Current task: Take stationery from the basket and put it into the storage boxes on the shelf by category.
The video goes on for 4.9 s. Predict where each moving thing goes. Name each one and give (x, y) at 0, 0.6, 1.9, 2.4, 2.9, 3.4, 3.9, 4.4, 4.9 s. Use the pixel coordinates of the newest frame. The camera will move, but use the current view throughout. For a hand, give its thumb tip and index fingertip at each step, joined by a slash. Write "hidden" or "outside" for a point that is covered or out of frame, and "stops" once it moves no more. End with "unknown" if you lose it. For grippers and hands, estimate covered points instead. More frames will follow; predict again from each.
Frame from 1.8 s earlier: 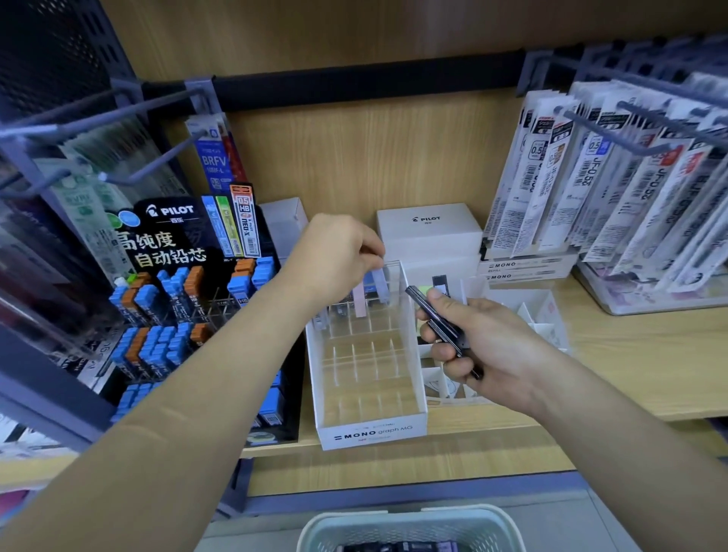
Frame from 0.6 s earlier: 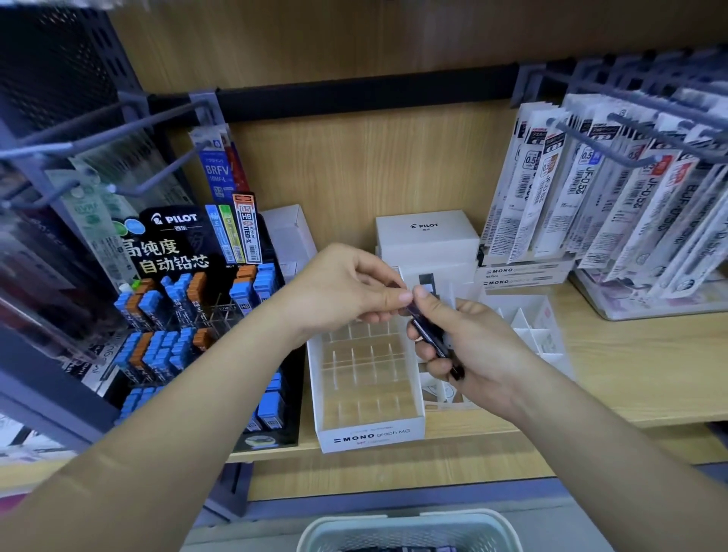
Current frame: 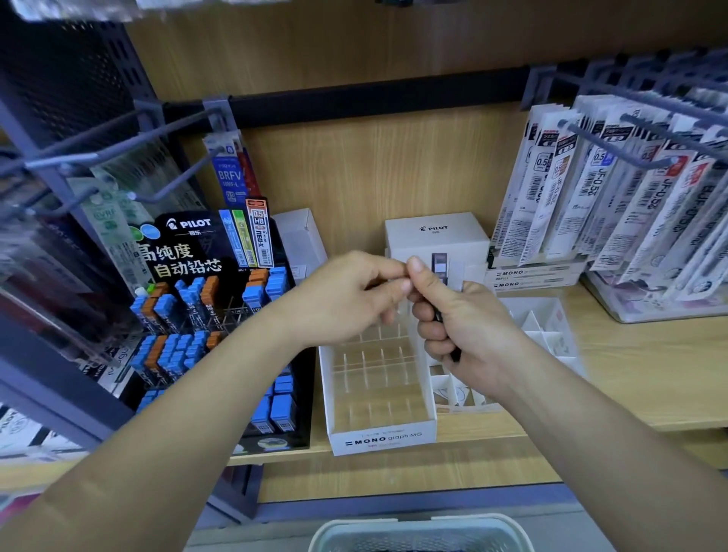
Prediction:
slim black lead case: (438, 319) (348, 272) hidden (347, 316) stops
slim black lead case: (450, 345) (447, 327) (408, 316) (339, 291) hidden hidden hidden hidden hidden
slim black lead case: (457, 349) (457, 340) (436, 284) (421, 289) (405, 290) (391, 303) (338, 276) hidden hidden
slim pale lavender lead case: hidden hidden (440, 320) (453, 292) (447, 305) (437, 300) (456, 324) (426, 307) (414, 309)
left hand: (411, 282)/(421, 296) (360, 269)/(359, 256) (408, 293)/(393, 289) (345, 272)/(343, 260) (353, 283)/(354, 274) (381, 271)/(389, 280) (333, 264)/(341, 256) (348, 299)/(359, 292) (375, 264)/(381, 270)
right hand: (405, 259)/(410, 298) (422, 279)/(400, 301) (413, 293)/(394, 299) (422, 290)/(402, 306) (409, 318)/(397, 325) (399, 313)/(392, 329) (432, 289)/(412, 311) (428, 325)/(416, 311) (427, 310)/(425, 306)

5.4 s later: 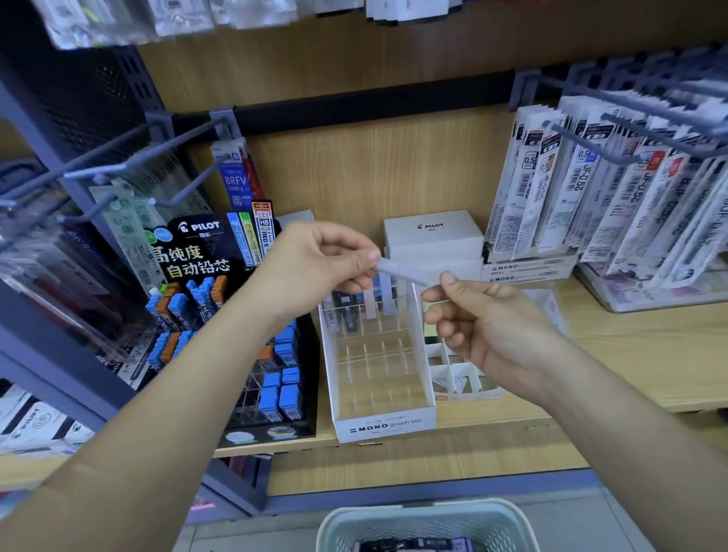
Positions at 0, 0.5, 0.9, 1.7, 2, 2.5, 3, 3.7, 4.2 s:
slim pale lavender lead case: (406, 273) (400, 263) (334, 278) (335, 303) (330, 313) (326, 317) (331, 314) stops
left hand: (376, 257)/(379, 256) (336, 278)/(341, 291) (305, 275)/(310, 273) (336, 273)/(345, 269) (325, 281)/(336, 284) (313, 290)/(321, 291) (298, 294)/(324, 297) outside outside
right hand: (438, 277)/(421, 299) (414, 234)/(417, 254) (352, 256)/(351, 277) (394, 254)/(383, 279) (401, 257)/(391, 284) (441, 380)/(432, 399) (455, 429)/(445, 453) outside outside

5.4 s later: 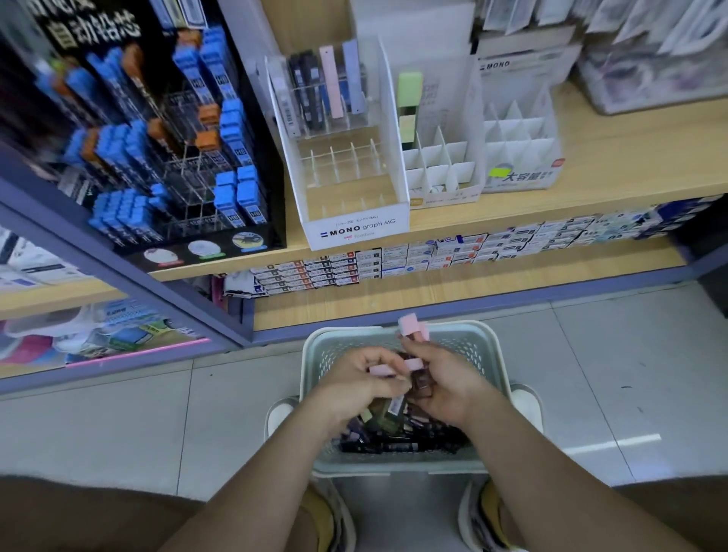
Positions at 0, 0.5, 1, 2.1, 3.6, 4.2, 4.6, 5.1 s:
pink-capped dark lead case: (414, 347) (428, 314) (552, 232) outside (481, 37) outside stops
pink-capped dark lead case: (423, 353) (434, 313) hidden (512, 132) (544, 107) (485, 39) (470, 41) (434, 66)
green-capped dark lead case: (390, 411) hidden hidden (486, 197) (544, 166) (545, 140) (536, 121) (561, 142)
slim pink lead case: (395, 368) (380, 313) hidden (484, 169) (526, 146) (549, 142) (542, 139) (572, 124)
left hand: (409, 388)/(409, 376) (399, 301)/(415, 289) (456, 256)/(486, 222) (428, 42)/(450, 27) (455, 52)/(450, 42) outside outside/(446, 1) (429, 27)/(418, 31)
right hand: (397, 340)/(391, 345) (409, 291)/(385, 284) (452, 211)/(458, 210) (464, 103)/(461, 111) (496, 100)/(470, 107) (484, 105)/(468, 100) (481, 73)/(487, 78) (534, 88)/(530, 87)

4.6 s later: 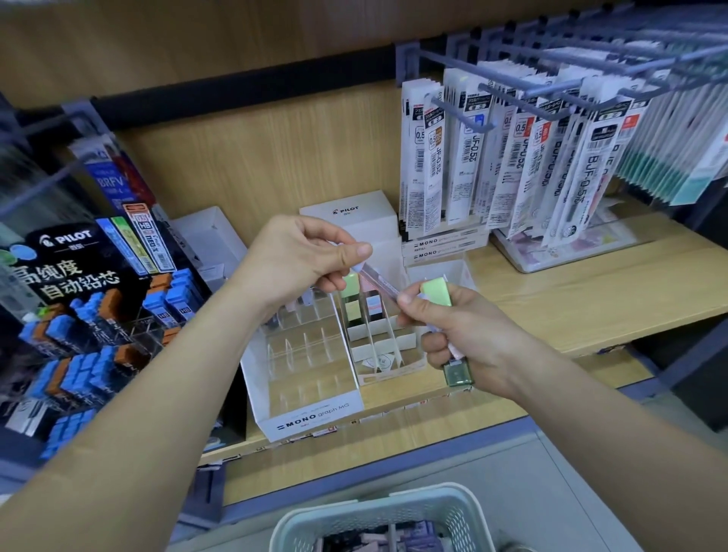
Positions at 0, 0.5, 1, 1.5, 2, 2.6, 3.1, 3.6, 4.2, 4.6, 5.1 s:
pink-capped dark lead case: (380, 281) (363, 280) (374, 276) (373, 290) (369, 288) stops
green-capped dark lead case: (447, 332) (478, 333) (465, 328) (458, 336) (442, 336) (394, 292) (335, 274) (349, 298) (351, 304) (336, 302) (336, 302)
slim light blue lead case: hidden hidden (438, 312) (433, 317) hidden hidden hidden (426, 309) (401, 292) (381, 274) (253, 258)
slim pink lead case: (455, 347) (483, 318) (462, 328) (458, 328) (424, 327) (394, 324) (445, 295) (456, 315) (439, 304) (427, 275) (380, 301)
left hand: (373, 248)/(360, 251) (354, 255)/(347, 255) (384, 269)/(372, 259) (380, 286)/(373, 266) (437, 268)/(419, 292) (371, 262)/(382, 254) (320, 241)/(338, 234) (348, 266)/(355, 251) (337, 280)/(351, 273) (370, 264)/(367, 265) (231, 252)/(241, 241)
right hand: (396, 297)/(401, 299) (446, 292)/(444, 289) (423, 304)/(415, 301) (420, 304)/(399, 293) (402, 319)/(392, 308) (388, 322)/(374, 303) (427, 302)/(426, 309) (421, 309)/(395, 303) (404, 311)/(393, 300) (376, 281)/(379, 279) (355, 272)/(332, 286)

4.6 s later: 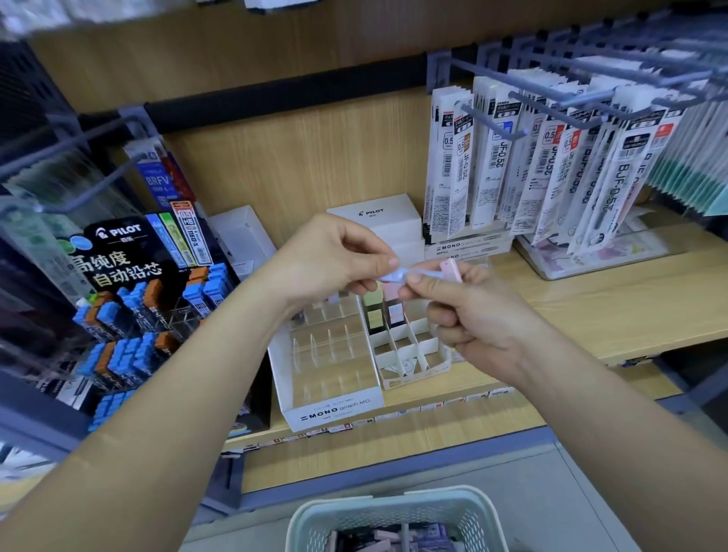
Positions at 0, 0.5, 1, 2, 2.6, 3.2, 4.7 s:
slim light blue lead case: (407, 274) (285, 255) (318, 271) (325, 284) stops
slim pink lead case: (453, 277) (403, 300) (400, 286) (387, 290) (361, 302) (339, 295) (318, 265)
left hand: (398, 265)/(395, 266) (267, 248)/(277, 239) (314, 253)/(312, 238) (322, 263)/(320, 263) (312, 250)/(323, 252) (287, 259)/(288, 265) (310, 251)/(307, 238)
right hand: (403, 281)/(406, 279) (382, 272)/(359, 285) (389, 261)/(368, 271) (372, 285)/(364, 286) (363, 315)/(342, 302) (350, 269)/(361, 278) (359, 282)/(350, 265)

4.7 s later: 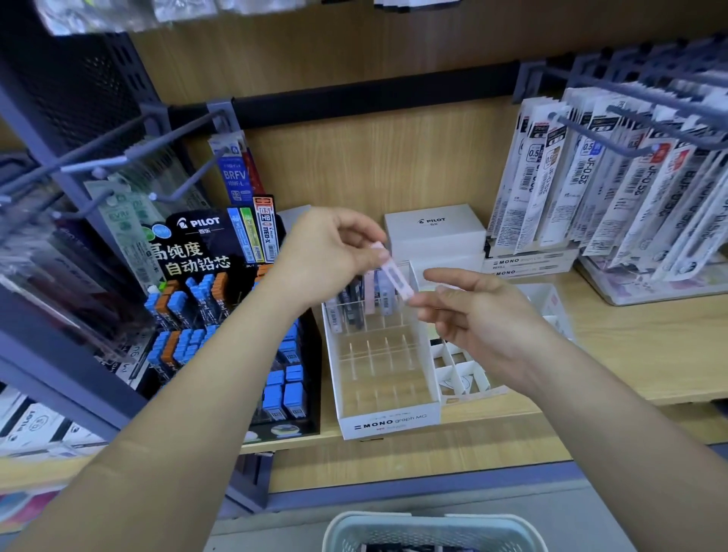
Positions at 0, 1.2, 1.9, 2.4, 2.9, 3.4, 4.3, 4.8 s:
slim pink lead case: (394, 272) (367, 287) stops
left hand: (386, 257)/(385, 243) (424, 426)/(416, 444) outside outside outside outside outside (439, 548)/outside
right hand: (432, 292)/(421, 274) (444, 435)/(432, 452) outside outside outside outside outside outside

